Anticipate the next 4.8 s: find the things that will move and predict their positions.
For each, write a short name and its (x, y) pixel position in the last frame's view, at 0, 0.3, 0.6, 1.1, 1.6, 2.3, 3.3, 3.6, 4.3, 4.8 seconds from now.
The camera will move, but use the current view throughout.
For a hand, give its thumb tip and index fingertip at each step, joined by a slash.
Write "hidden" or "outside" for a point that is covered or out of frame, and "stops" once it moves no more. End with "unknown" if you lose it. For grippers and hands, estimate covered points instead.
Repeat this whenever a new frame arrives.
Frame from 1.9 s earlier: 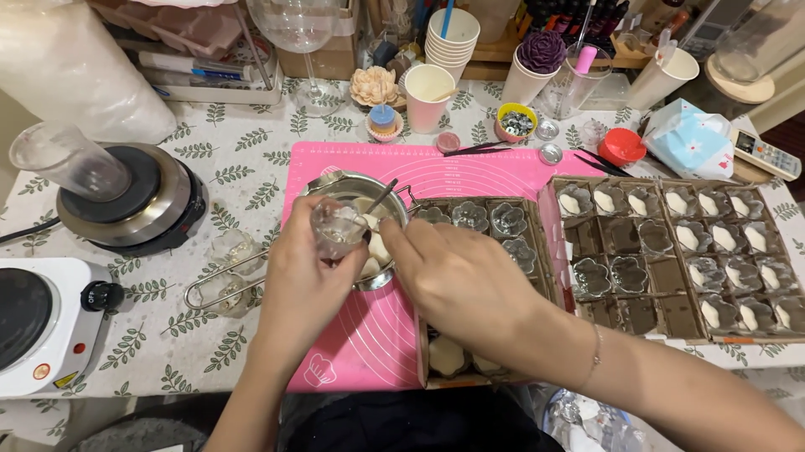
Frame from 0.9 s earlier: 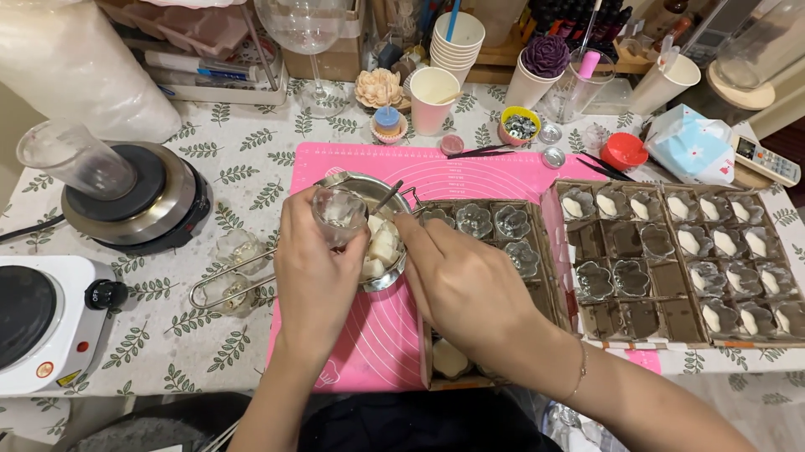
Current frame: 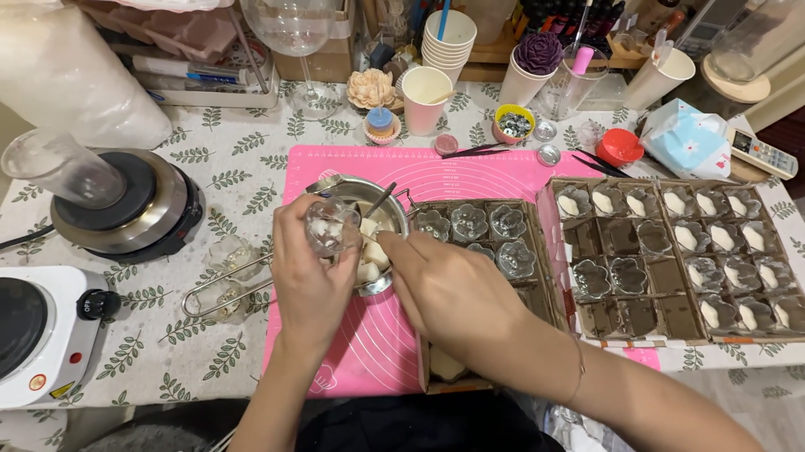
small gold spoon: (366, 236) (363, 238) (368, 240) (361, 231) (363, 218) (362, 230) hidden hidden (365, 237) (350, 234)
flower-shaped glass cup: (332, 227) (332, 228) (332, 238) (328, 240) (322, 220) (307, 213) (295, 211) (321, 230) (327, 234) (313, 238)
left hand: (352, 233)/(316, 198) (352, 223)/(316, 199) (351, 242)/(322, 207) (345, 235)/(320, 205) (301, 220)/(336, 184) (289, 216)/(317, 186) (312, 242)/(291, 183) (330, 256)/(308, 191) (321, 260)/(335, 207) (313, 257)/(326, 201)
right hand: (398, 274)/(385, 239) (408, 290)/(387, 236) (401, 270)/(393, 253) (397, 269)/(381, 225) (402, 237)/(376, 210) (405, 249)/(392, 225) (446, 295)/(444, 270) (456, 277)/(438, 243) (405, 266)/(386, 228) (395, 265)/(372, 221)

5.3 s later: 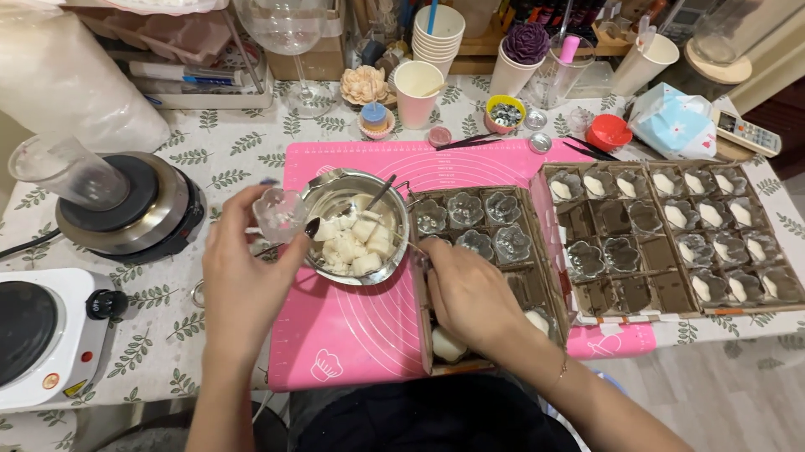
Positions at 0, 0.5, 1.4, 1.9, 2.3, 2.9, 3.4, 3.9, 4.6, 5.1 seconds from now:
small gold spoon: (410, 245) (604, 250) (504, 247) (502, 231) (470, 214) (426, 248) (380, 285) (360, 235) (361, 225) (367, 218)
flower-shaped glass cup: (278, 215) (530, 284) hidden hidden hidden hidden hidden hidden (525, 285) (525, 285)
flower-shaped glass cup: (444, 300) (444, 300) (444, 300) (461, 296) (448, 283) (320, 273) (326, 261) (322, 249) (335, 245) (335, 231)
left hand: (305, 242)/(267, 186) (534, 308)/(540, 253) (457, 310)/(443, 248) (453, 306)/(438, 246) (461, 304)/(417, 223) (354, 266)/(321, 235) (343, 250)/(313, 228) (353, 257)/(324, 222) (362, 258)/(347, 228) (364, 242)/(342, 210)
right hand: (433, 272)/(425, 251) (605, 283)/(593, 272) (516, 263)/(510, 248) (524, 262)/(514, 248) (487, 258)/(468, 250) (436, 274)/(422, 248) (405, 309)/(405, 291) (403, 271)/(399, 252) (387, 236)/(396, 236) (392, 239)/(401, 230)

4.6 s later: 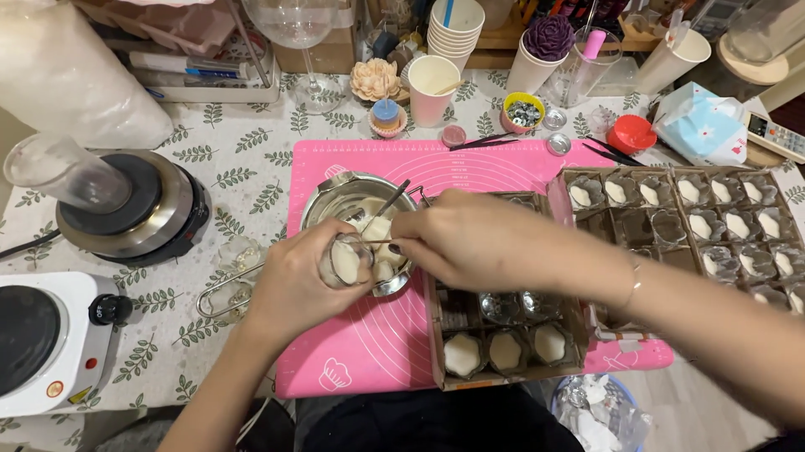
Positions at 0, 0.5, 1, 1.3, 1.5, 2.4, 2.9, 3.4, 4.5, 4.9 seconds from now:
small gold spoon: (375, 241) (381, 233) (382, 231) (383, 229) (383, 228) (378, 229) (385, 213) (379, 220) (369, 226) (365, 228)
flower-shaped glass cup: (346, 261) (346, 246) (321, 222) (335, 224) (337, 228) (353, 257) (344, 223) (329, 229) (340, 240) (332, 234)
left hand: (374, 272)/(358, 240) (376, 254)/(352, 220) (352, 240)/(324, 208) (371, 232)/(339, 205) (366, 245)/(343, 209) (379, 266)/(360, 231) (346, 247)/(323, 204) (346, 257)/(331, 201) (362, 243)/(330, 220) (368, 236)/(320, 211)
right hand: (402, 254)/(411, 253) (407, 257)/(418, 246) (442, 281)/(441, 269) (427, 256)/(428, 249) (425, 274)/(421, 260) (406, 246)/(409, 236) (408, 224)/(408, 220) (423, 244)/(405, 212) (412, 271)/(396, 243) (422, 273)/(396, 220)

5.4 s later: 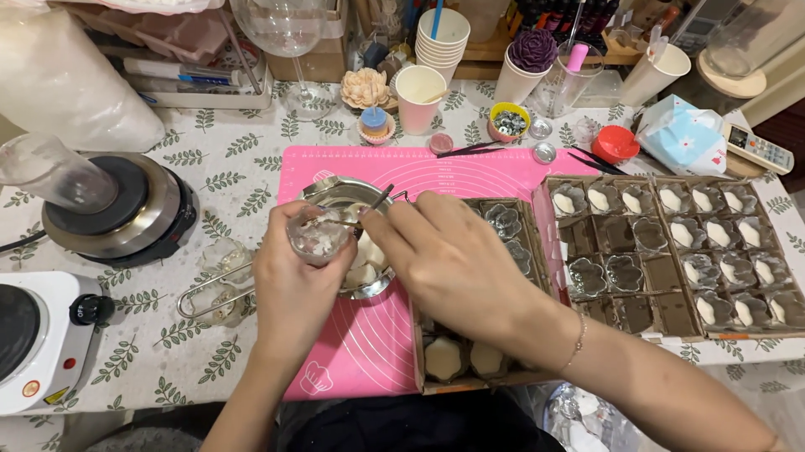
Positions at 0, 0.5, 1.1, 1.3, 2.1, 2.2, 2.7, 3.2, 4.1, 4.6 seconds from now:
small gold spoon: (345, 222) (373, 223) (375, 227) (373, 229) (365, 243) (367, 243) (368, 242) (360, 234) stops
flower-shaped glass cup: (320, 234) (328, 228) (330, 235) (330, 236) (337, 244) (336, 247) (337, 243) (323, 238) (324, 227) (320, 231)
left hand: (353, 240)/(313, 211) (355, 239)/(310, 203) (360, 245)/(314, 216) (361, 243)/(315, 217) (363, 249)/(324, 217) (362, 248)/(323, 218) (354, 240)/(323, 208) (334, 250)/(326, 205) (291, 235)/(333, 197) (287, 237)/(321, 200)
right hand: (399, 259)/(370, 216) (406, 267)/(393, 226) (403, 266)/(392, 227) (401, 269)/(390, 231) (404, 268)/(391, 248) (404, 268)/(390, 247) (402, 275)/(389, 240) (408, 277)/(383, 227) (393, 267)/(383, 231) (397, 263)/(385, 223)

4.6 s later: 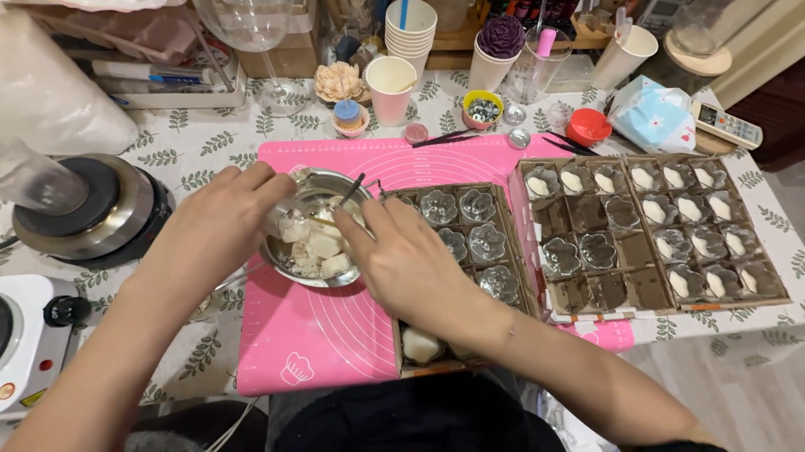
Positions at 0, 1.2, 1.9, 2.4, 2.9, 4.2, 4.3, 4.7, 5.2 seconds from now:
small gold spoon: (322, 221) hidden (551, 250) (499, 247) (489, 245) (364, 209) (376, 180) (358, 208) (333, 247)
flower-shaped glass cup: (286, 222) (276, 238) (414, 287) (414, 298) stops
flower-shaped glass cup: (421, 344) (421, 344) (421, 344) (421, 344) (426, 341) (332, 247) (308, 252) (302, 252) (316, 252)
left hand: (252, 230)/(285, 192) (310, 261)/(282, 215) (421, 312)/(416, 256) (429, 325)/(434, 271) (427, 354)/(434, 281) (352, 272)/(312, 225) (334, 266)/(290, 226) (319, 261)/(285, 226) (330, 263)/(290, 222)
right hand: (360, 249)/(345, 210) (436, 262)/(431, 246) (571, 284)/(563, 273) (525, 279)/(522, 267) (516, 279)/(513, 259) (390, 246)/(374, 232) (411, 238)/(392, 224) (373, 287)/(372, 270) (366, 290)/(374, 272)

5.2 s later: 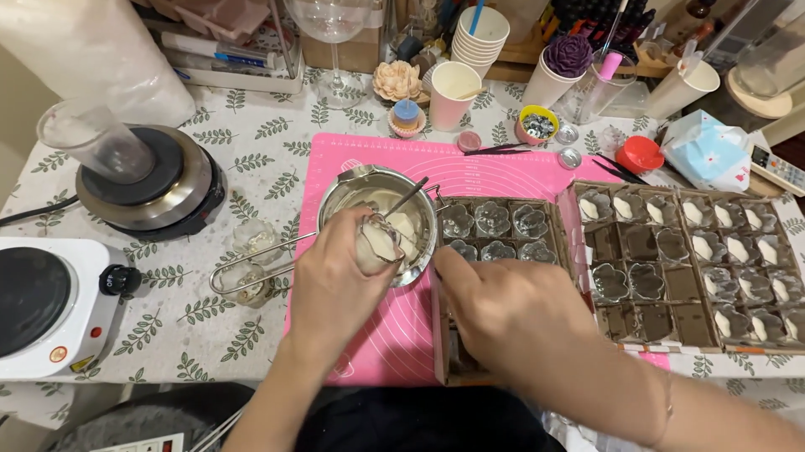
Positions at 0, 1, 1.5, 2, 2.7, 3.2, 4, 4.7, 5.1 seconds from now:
small gold spoon: (413, 242) (412, 228) (408, 189) (417, 193) (401, 212) (387, 241) (382, 240) (397, 232) (401, 237)
flower-shaped glass cup: (376, 244) (374, 252) (365, 199) (334, 184) (337, 217) (349, 228) (348, 232) (346, 230) (338, 232)
left hand: (393, 257)/(363, 211) (396, 270)/(376, 224) (385, 218)/(367, 174) (345, 217)/(337, 165) (369, 242)/(352, 191) (379, 241)/(358, 198) (376, 241)/(342, 223) (369, 249)/(338, 235) (376, 245)/(352, 216)
right hand: (442, 289)/(451, 272) (447, 235)/(435, 235) (434, 202)/(419, 196) (452, 210)/(442, 202) (460, 232)/(448, 208) (427, 275)/(416, 248) (413, 278)/(404, 259) (417, 269)/(422, 263) (432, 254)/(427, 248)

